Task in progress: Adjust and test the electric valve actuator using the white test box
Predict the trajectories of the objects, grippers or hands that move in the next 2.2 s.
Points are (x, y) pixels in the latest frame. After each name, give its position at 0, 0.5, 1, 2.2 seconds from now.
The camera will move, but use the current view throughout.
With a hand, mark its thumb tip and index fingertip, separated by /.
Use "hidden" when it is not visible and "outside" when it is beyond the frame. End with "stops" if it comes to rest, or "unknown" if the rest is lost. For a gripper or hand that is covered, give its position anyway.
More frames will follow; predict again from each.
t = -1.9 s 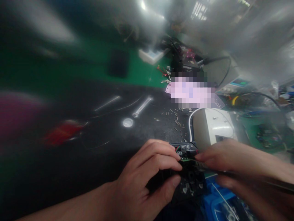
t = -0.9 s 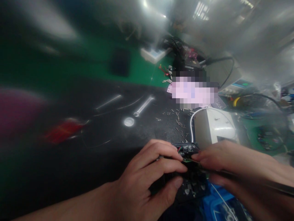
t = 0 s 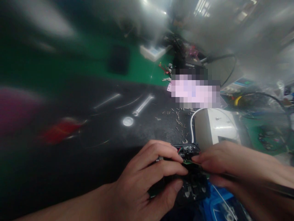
right hand: (196, 180)/(186, 155) (217, 179)/(202, 169) (212, 188)/(204, 177) unknown

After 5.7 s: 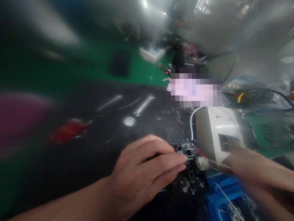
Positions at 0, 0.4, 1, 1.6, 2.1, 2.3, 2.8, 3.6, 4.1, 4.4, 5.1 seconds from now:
black electric valve actuator with metal valve: (186, 170) (187, 171) (183, 169) (183, 169) (180, 162) (176, 164) (174, 163) (183, 148) (185, 151) (191, 131) (188, 133)
left hand: (178, 166)/(185, 160) (177, 165)/(185, 161) outside/(171, 132) (177, 198)/(173, 137) (183, 197)/(170, 136) (177, 191)/(169, 137) (172, 185)/(165, 135) (175, 162)/(168, 136) (192, 178)/(182, 130) (200, 149)/(184, 115) (195, 153)/(183, 116)

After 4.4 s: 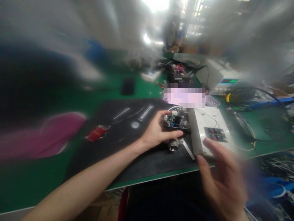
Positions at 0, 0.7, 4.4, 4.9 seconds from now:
right hand: (199, 158)/(208, 143) (216, 138)/(218, 131) unknown

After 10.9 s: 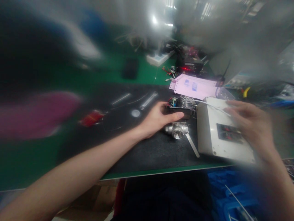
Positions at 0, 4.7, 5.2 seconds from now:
left hand: (182, 114)/(174, 104) (183, 121)/(175, 105) (182, 116)/(179, 108)
right hand: (228, 110)/(229, 110) (225, 102)/(226, 99) (177, 103)/(179, 105)

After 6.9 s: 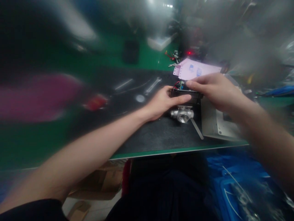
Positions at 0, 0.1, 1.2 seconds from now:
black electric valve actuator with metal valve: (187, 96) (187, 95) (189, 112)
left hand: (190, 97)/(188, 94) (191, 98)/(188, 93) (178, 98)/(182, 92)

